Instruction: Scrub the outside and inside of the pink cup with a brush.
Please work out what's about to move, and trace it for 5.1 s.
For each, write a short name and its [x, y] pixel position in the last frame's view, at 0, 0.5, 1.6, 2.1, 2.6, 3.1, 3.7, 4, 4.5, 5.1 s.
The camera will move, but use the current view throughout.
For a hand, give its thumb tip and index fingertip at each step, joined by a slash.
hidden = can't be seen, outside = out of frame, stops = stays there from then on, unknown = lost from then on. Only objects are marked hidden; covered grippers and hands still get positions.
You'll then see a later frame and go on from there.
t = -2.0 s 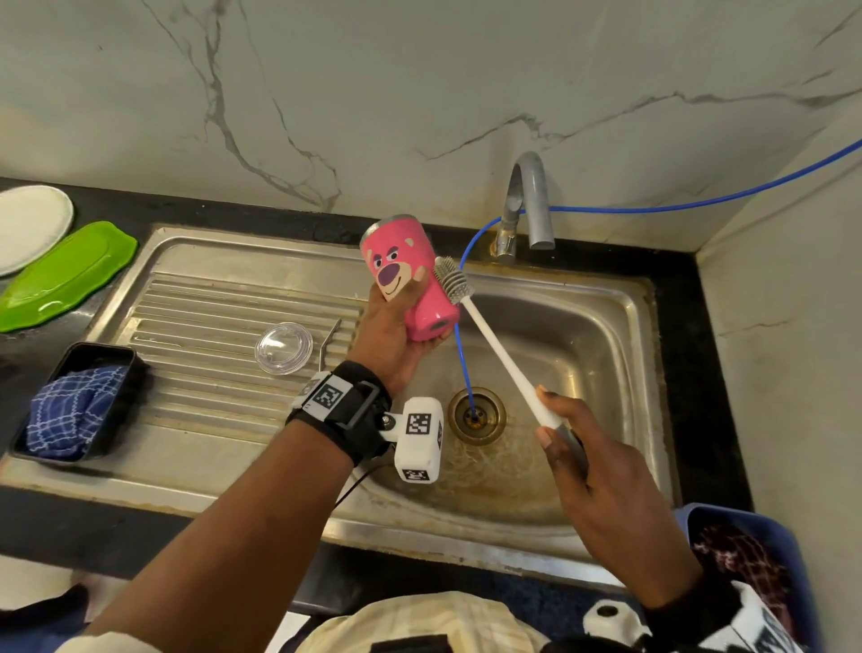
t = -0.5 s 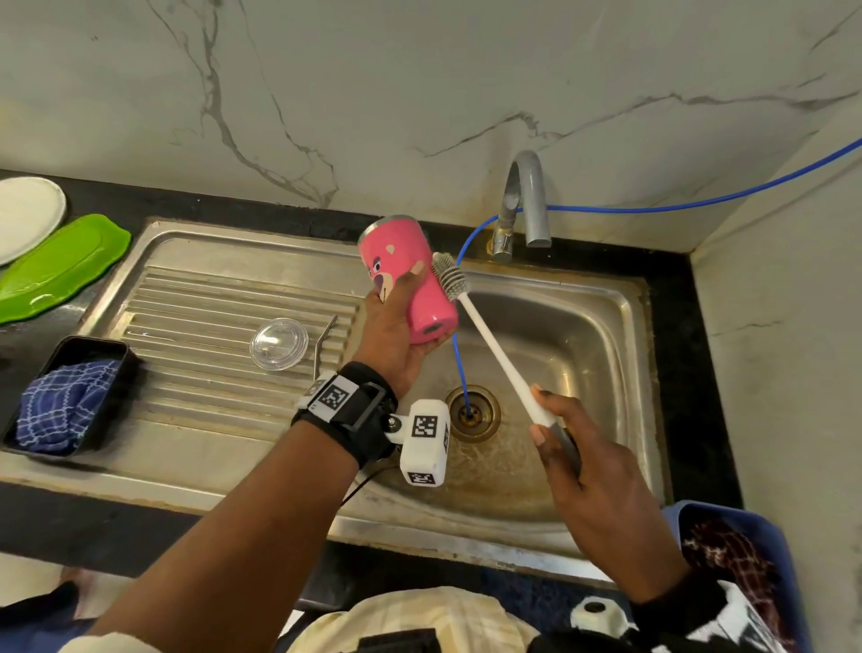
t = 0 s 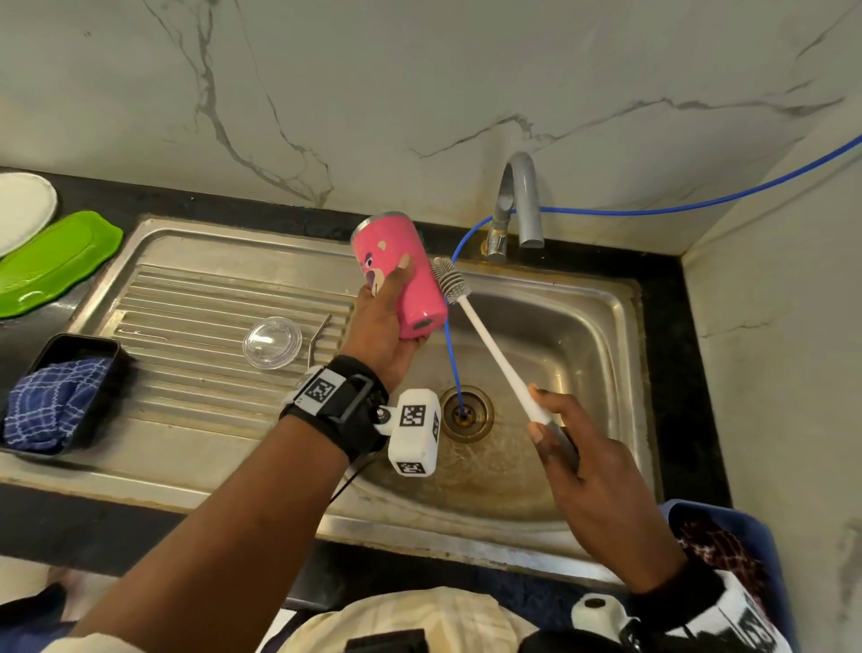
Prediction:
pink bear cup: [399, 275] [397, 272] [401, 274] [397, 283] [398, 281] [409, 281] [402, 269] [416, 272] [419, 277] [402, 272]
white bottle brush: [502, 362] [502, 369] [493, 360] [481, 358] [489, 359] [498, 361] [500, 365] [510, 358] [515, 358] [506, 374]
left hand: [407, 264]/[401, 271] [399, 263]/[393, 272] [405, 268]/[403, 273] [390, 279]/[401, 283] [400, 272]/[412, 282] [403, 273]/[412, 281] [394, 255]/[399, 265] [416, 266]/[421, 271] [412, 266]/[425, 276] [389, 257]/[404, 272]
right hand: [538, 435]/[525, 397] [536, 446]/[525, 408] [530, 435]/[518, 397] [518, 429]/[507, 395] [525, 430]/[516, 392] [531, 434]/[521, 398] [534, 444]/[523, 407] [549, 440]/[534, 399] [552, 438]/[540, 398] [545, 452]/[532, 416]

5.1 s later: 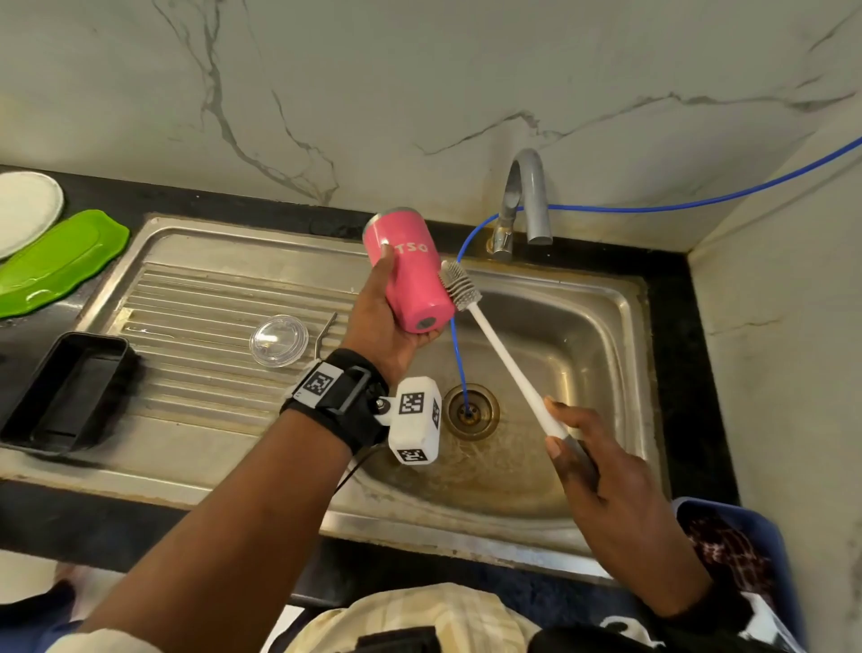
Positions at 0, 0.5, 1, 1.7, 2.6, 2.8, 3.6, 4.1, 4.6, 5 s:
pink bear cup: [409, 269] [405, 270] [413, 278] [403, 271] [403, 273] [410, 272] [392, 275] [396, 278] [407, 280] [405, 277]
white bottle brush: [515, 370] [511, 370] [509, 373] [503, 372] [503, 366] [504, 358] [491, 370] [493, 371] [503, 366] [505, 369]
left hand: [396, 255]/[411, 269] [415, 258]/[404, 269] [421, 264]/[406, 274] [404, 256]/[403, 268] [394, 259]/[403, 266] [399, 260]/[408, 266] [389, 258]/[370, 257] [396, 254]/[379, 257] [414, 265]/[403, 275] [397, 263]/[414, 267]
right hand: [555, 449]/[541, 413] [549, 445]/[536, 408] [549, 450]/[536, 413] [542, 451]/[530, 414] [535, 440]/[525, 407] [533, 433]/[524, 401] [530, 447]/[516, 407] [531, 444]/[519, 407] [539, 442]/[526, 409] [538, 445]/[527, 411]

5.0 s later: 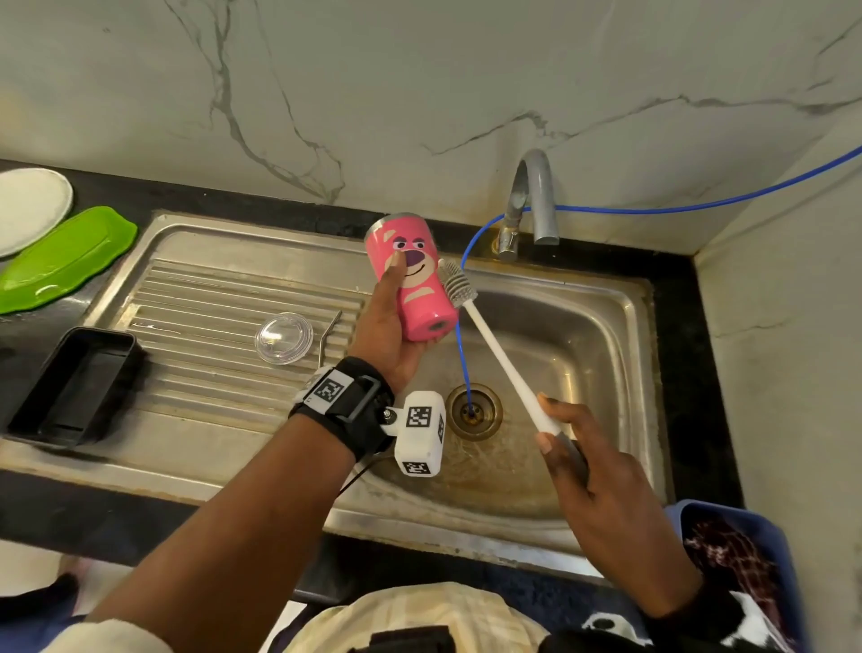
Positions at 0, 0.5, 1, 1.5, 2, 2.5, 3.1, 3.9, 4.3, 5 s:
pink bear cup: [411, 276] [407, 286] [413, 276] [415, 276] [421, 282] [431, 297] [463, 318] [435, 326] [423, 318] [444, 310]
white bottle brush: [510, 369] [510, 381] [509, 358] [514, 368] [527, 362] [480, 240] [517, 228] [503, 299] [504, 369] [512, 354]
left hand: [403, 262]/[420, 267] [432, 274]/[415, 279] [423, 268]/[422, 271] [409, 264]/[421, 268] [414, 258]/[420, 269] [423, 270]/[432, 285] [450, 308]/[444, 312] [452, 359]/[438, 295] [444, 350]/[427, 277] [461, 351]/[448, 292]
right hand: [543, 446]/[532, 411] [543, 456]/[530, 422] [543, 437]/[531, 403] [547, 444]/[536, 410] [556, 427]/[547, 396] [455, 339]/[489, 285] [482, 309]/[509, 297] [542, 353]/[540, 321] [553, 445]/[533, 394] [554, 427]/[534, 382]

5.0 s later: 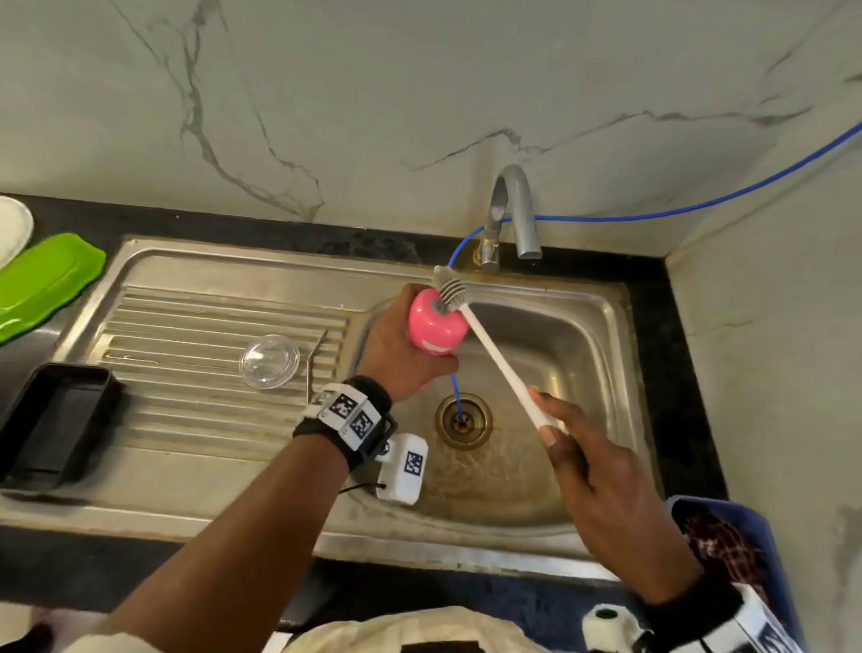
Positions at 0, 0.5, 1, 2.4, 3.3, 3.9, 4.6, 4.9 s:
pink bear cup: [434, 326] [417, 309] [414, 313] [413, 308] [425, 314] [441, 333] [431, 324] [435, 333]
white bottle brush: [505, 369] [493, 366] [493, 380] [496, 367] [510, 379] [514, 373] [509, 387] [510, 377]
left hand: [453, 366]/[436, 308] [438, 344]/[419, 288] [433, 350]/[418, 292] [438, 341]/[416, 289] [444, 352]/[431, 289] [446, 374]/[442, 307] [430, 362]/[426, 301] [437, 372]/[431, 315]
right hand: [550, 439]/[529, 396] [537, 435]/[516, 392] [537, 446]/[516, 405] [537, 430]/[520, 389] [548, 447]/[531, 405] [551, 435]/[535, 397] [547, 456]/[527, 416] [550, 445]/[531, 404]

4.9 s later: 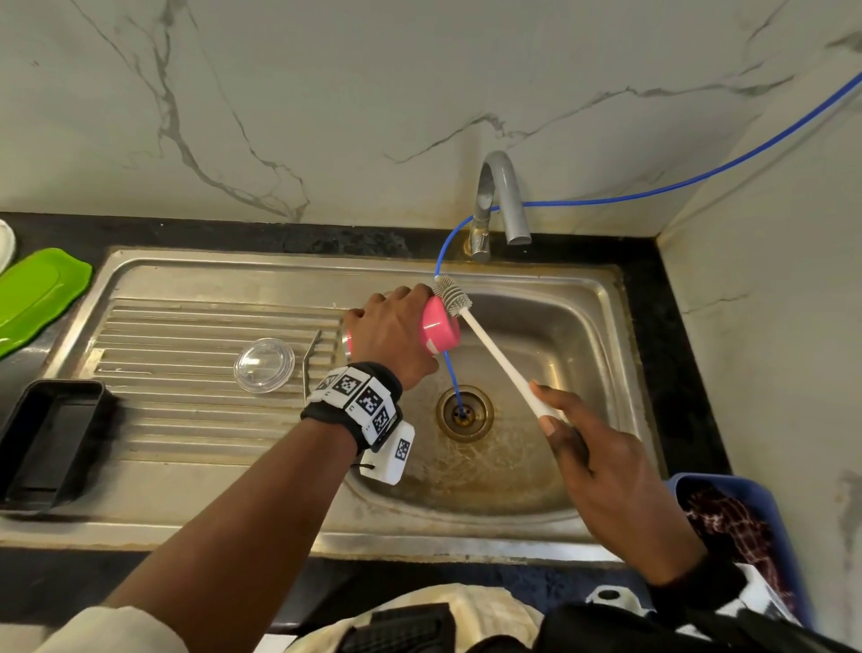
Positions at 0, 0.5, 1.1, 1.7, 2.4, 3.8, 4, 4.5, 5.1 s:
pink bear cup: [428, 326] [426, 331] [413, 322] [407, 316] [418, 328] [416, 306] [428, 314] [434, 320] [429, 324]
white bottle brush: [505, 364] [502, 362] [495, 369] [488, 378] [491, 357] [501, 376] [505, 364] [504, 356] [503, 365]
left hand: [433, 364]/[424, 308] [422, 367]/[419, 312] [395, 345]/[403, 301] [426, 354]/[401, 304] [447, 341]/[407, 304] [430, 341]/[414, 287] [444, 352]/[429, 293] [442, 358]/[434, 300] [421, 357]/[422, 305]
right hand: [549, 430]/[528, 390] [543, 425]/[523, 384] [537, 436]/[519, 391] [537, 448]/[517, 401] [533, 424]/[515, 382] [543, 445]/[527, 402] [544, 427]/[527, 386] [538, 413]/[522, 381] [540, 425]/[521, 391]

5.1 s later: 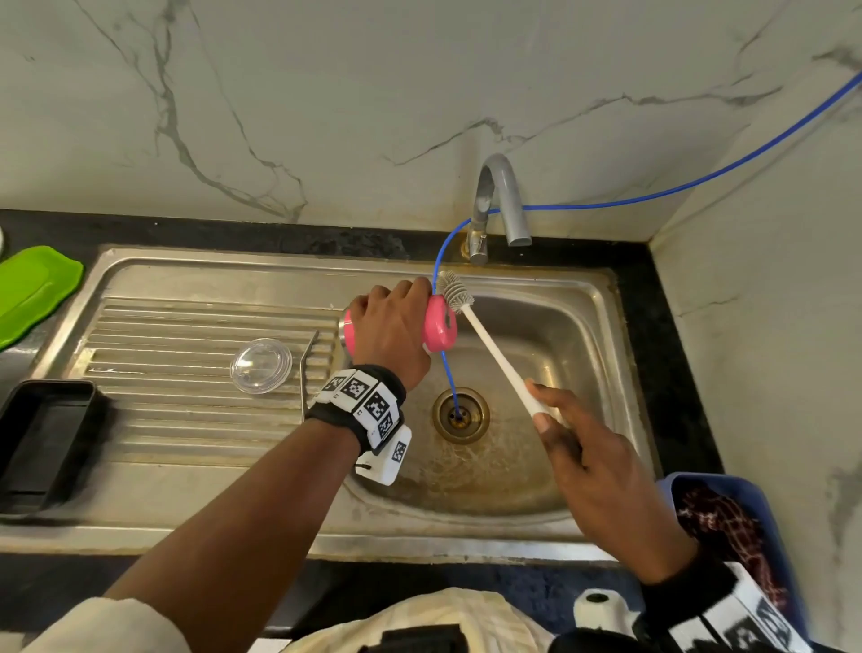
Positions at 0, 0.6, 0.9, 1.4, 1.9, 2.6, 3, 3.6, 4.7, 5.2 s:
white bottle brush: [505, 364] [506, 386] [507, 377] [506, 377] [508, 375] [523, 378] [523, 380] [505, 382] [523, 386] [538, 371]
left hand: [420, 357]/[422, 306] [410, 359]/[414, 308] [421, 367]/[422, 311] [437, 362]/[418, 315] [452, 348]/[416, 308] [457, 352]/[429, 299] [450, 358]/[435, 302] [437, 363]/[425, 313] [465, 342]/[443, 306] [404, 287]/[428, 311]
right hand: [542, 423]/[523, 389] [551, 452]/[530, 413] [548, 443]/[529, 401] [546, 445]/[530, 400] [547, 442]/[530, 401] [562, 447]/[547, 407] [562, 445]/[548, 406] [546, 439]/[528, 402] [564, 450]/[547, 410] [587, 449]/[574, 397]

